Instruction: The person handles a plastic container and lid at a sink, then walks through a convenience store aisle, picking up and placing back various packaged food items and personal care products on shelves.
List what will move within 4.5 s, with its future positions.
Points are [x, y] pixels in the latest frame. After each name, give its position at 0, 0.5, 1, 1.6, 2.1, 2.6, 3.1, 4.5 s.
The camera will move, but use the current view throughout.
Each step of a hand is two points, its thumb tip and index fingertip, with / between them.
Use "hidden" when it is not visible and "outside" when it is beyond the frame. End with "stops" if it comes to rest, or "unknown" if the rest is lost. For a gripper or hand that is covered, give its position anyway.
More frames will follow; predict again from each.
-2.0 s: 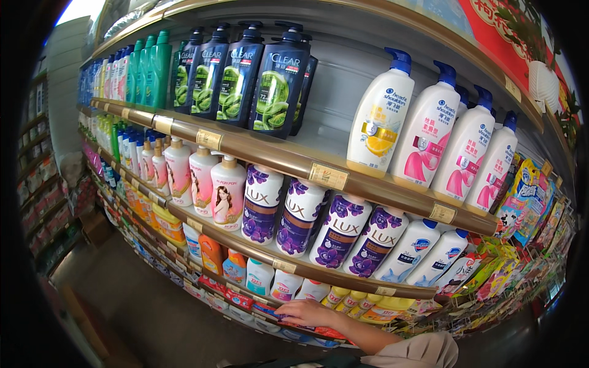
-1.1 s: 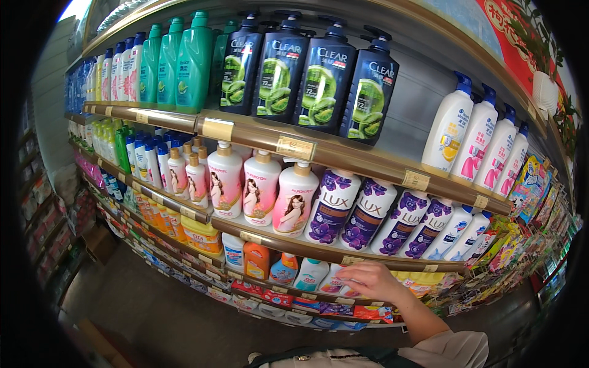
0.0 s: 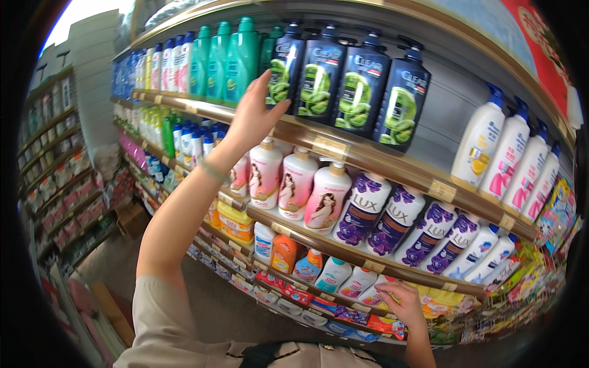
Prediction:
dark blue Clear shampoo bottle: [284, 72] [283, 64] [279, 67] [298, 70] stops
white and yellow lemon Head & Shoulders bottle: [479, 143] [479, 143] [479, 143] [479, 143] [479, 143] [468, 138] [451, 130] [441, 124]
left hand: [286, 102]/[271, 69] [293, 99]/[257, 64] [288, 100]/[253, 71] [332, 163]/[354, 120] [469, 163]/[451, 120] [471, 150]/[464, 139] [451, 135]/[439, 113] [318, 305]/[319, 285]
right hand: [381, 295]/[380, 288] [392, 299]/[390, 295] [380, 298]/[378, 293] [362, 300]/[359, 293] [381, 314]/[380, 305] [410, 294]/[411, 285] [458, 142]/[471, 126] [511, 107]/[520, 112]

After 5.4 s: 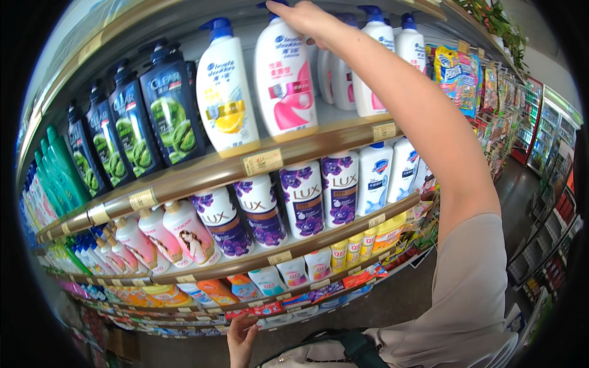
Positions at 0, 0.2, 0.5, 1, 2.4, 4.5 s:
white and pink Head & Shoulders bottle: [375, 74] [375, 74] [369, 70] [352, 70] [336, 85] [336, 85]
white and pink Head & Shoulders bottle: hidden hidden hidden [380, 73] [363, 70] [371, 100]
left hand: [255, 326]/[248, 314] [258, 326]/[251, 314] [271, 320]/[265, 310] [280, 328]/[273, 315] [287, 330]/[279, 318] outside
right hand: [269, 8]/[284, 21] [336, 10]/[339, 10] [369, 20]/[375, 21] [335, 13]/[346, 19] [342, 19]/[356, 18] outside

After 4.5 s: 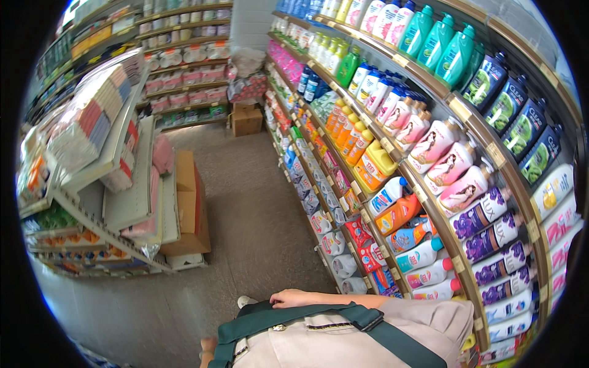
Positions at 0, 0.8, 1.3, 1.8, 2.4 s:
left hand: [219, 333]/[218, 336] [212, 315]/[213, 318] [220, 317]/[219, 319] [225, 318]/[223, 319] [246, 328]/[244, 331]
right hand: [274, 306]/[272, 301] [392, 89]/[398, 80] [390, 87]/[393, 80] [346, 94]/[346, 89] [279, 259]/[278, 260]

